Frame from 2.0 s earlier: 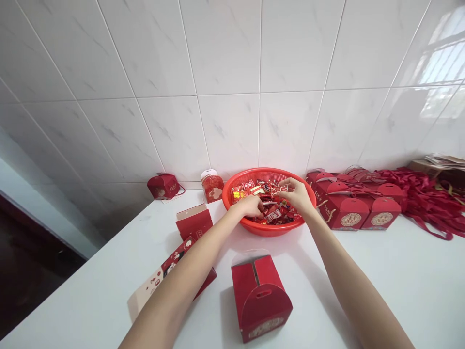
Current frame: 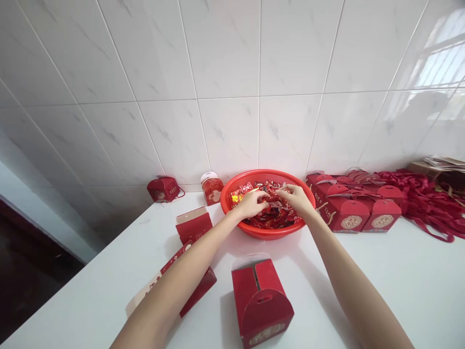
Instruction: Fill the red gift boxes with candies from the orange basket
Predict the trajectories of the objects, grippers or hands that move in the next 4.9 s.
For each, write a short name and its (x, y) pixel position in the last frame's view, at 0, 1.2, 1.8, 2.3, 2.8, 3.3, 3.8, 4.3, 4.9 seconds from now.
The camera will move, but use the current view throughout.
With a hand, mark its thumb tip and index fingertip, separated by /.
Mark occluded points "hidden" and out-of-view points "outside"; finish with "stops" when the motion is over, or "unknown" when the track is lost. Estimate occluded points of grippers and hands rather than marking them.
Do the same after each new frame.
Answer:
left hand: (267, 203)/(271, 199) (271, 195)/(274, 192) (260, 205)/(263, 210) (259, 222)/(263, 216) (264, 226)/(264, 222) (264, 229)/(262, 221) (264, 228)/(268, 222) (272, 207)/(270, 203) (272, 203)/(271, 193)
right hand: (275, 189)/(279, 194) (270, 198)/(272, 191) (276, 197)/(276, 197) (278, 194)/(281, 197) (278, 192)/(282, 194) (278, 192)/(282, 194) (279, 189)/(282, 191) (279, 188)/(281, 189) (274, 195)/(275, 193)

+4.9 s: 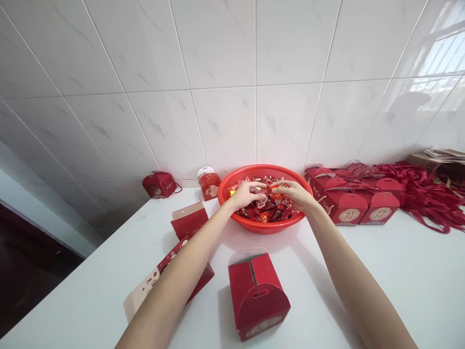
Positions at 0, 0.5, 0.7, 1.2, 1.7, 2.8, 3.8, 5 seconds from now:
left hand: (269, 198)/(268, 189) (270, 195)/(266, 187) (270, 195)/(266, 186) (260, 223)/(264, 217) (266, 216)/(261, 216) (267, 195)/(271, 195) (252, 215)/(254, 215) (264, 223)/(257, 225)
right hand: (272, 191)/(272, 188) (266, 200)/(269, 191) (267, 200)/(269, 192) (273, 191)/(277, 186) (272, 187)/(277, 186) stops

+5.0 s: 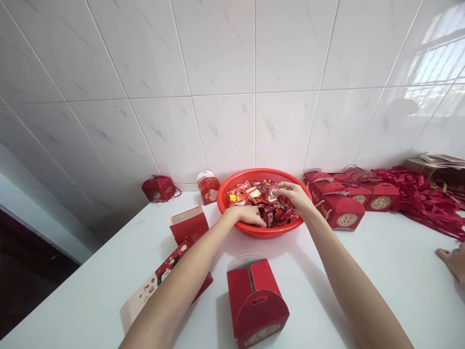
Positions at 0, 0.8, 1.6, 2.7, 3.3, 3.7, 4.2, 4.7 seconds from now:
red gift box with gold emblem: (257, 302) (257, 302) (257, 302) hidden (259, 278) (258, 276) (260, 274) (259, 271)
handful of red wrapped candies: (274, 194) (273, 196) (272, 189) (239, 253) (241, 263) (256, 257) (250, 279) (250, 279)
left hand: (263, 228)/(256, 230) (263, 200)/(265, 206) (254, 201)/(259, 197) unknown
right hand: (271, 192)/(276, 189) (271, 193)/(276, 191) (270, 187)/(274, 186) (246, 243)/(242, 238) (246, 268)/(237, 266) (262, 257)/(259, 259) (249, 249)/(241, 239) (269, 250)/(261, 236)

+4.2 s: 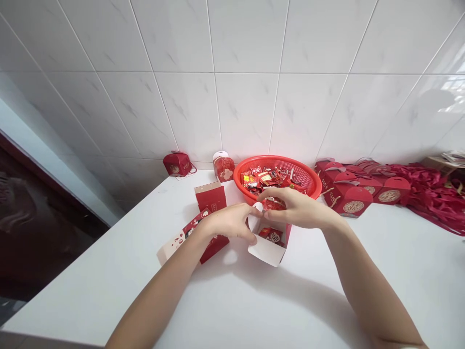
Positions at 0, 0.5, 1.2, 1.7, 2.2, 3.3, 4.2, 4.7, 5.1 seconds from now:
red gift box with gold emblem: (270, 238) (270, 236) (267, 233) (268, 234) (269, 237) (321, 248) (363, 217) (384, 202) (384, 202)
gift box with cartoon wedding couple: (190, 235) (190, 235) (190, 235) (190, 235) (190, 235) (190, 235) (192, 247) (209, 253) (249, 274)
left hand: (255, 244)/(264, 221) (255, 243)/(263, 216) (261, 254)/(259, 216) (266, 220)/(261, 200) (274, 225)/(274, 218) (211, 208)/(205, 207) (197, 220)/(194, 216) (219, 233)/(209, 226) (241, 235)/(242, 236)
right hand: (266, 215)/(258, 207) (283, 217)/(275, 207) (281, 226)/(281, 215) (289, 219)/(293, 228) (285, 231)/(279, 224) (333, 256)/(330, 244) unknown

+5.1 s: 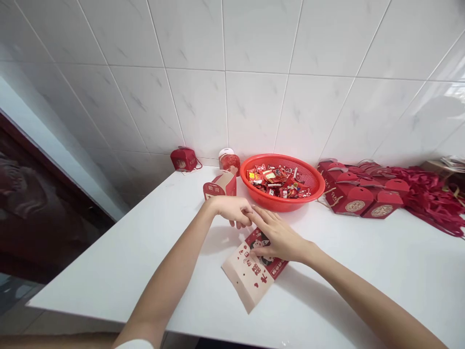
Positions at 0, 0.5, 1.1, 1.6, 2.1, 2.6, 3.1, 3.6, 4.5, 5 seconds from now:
gift box with cartoon wedding couple: (256, 264) (269, 252) (283, 246) (267, 221) (270, 224) (269, 228) stops
handful of red wrapped candies: hidden hidden hidden hidden hidden (280, 184) (286, 177) (287, 174) (289, 177) (292, 175)
left hand: (248, 228)/(249, 229) (259, 248)/(269, 223) (287, 226)/(273, 233) (270, 200)/(265, 204) (275, 204)/(253, 210) (277, 187)/(273, 192) (272, 203)/(274, 204) unknown
right hand: (250, 256)/(243, 212) (275, 236)/(266, 220) (285, 209)/(278, 220) (296, 185)/(296, 192) (276, 202)/(270, 182) (279, 187)/(282, 187) (284, 174)/(289, 176) (288, 171)/(293, 174) (286, 177)/(288, 172) (290, 173)/(292, 171)

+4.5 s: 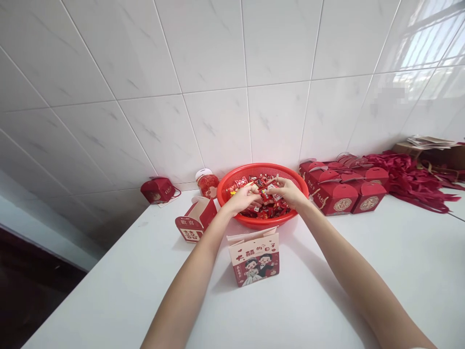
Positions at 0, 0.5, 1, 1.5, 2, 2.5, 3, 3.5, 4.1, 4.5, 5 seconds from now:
handful of red wrapped candies: (269, 190) (272, 187) (273, 188) (268, 190) (269, 189) (270, 189) (271, 190) (271, 188) (262, 193) (281, 195) (279, 205)
left hand: (265, 198)/(261, 198) (262, 220)/(268, 221) (261, 199)/(261, 189) (261, 199)/(260, 189) (257, 197)/(258, 188) (247, 202)/(257, 197) (252, 216)/(264, 214) (255, 204)/(259, 203) (243, 192)/(241, 184) (244, 227)/(247, 227) (249, 230)/(258, 232)
right hand: (266, 192)/(268, 185) (269, 186)/(272, 182) (270, 184)/(272, 180) (267, 188)/(268, 184) (272, 184)/(273, 180) (272, 184)/(273, 180) (272, 184)/(273, 180) (272, 184)/(273, 180) (264, 183)/(266, 175) (286, 181)/(287, 171) (281, 193)/(281, 178)

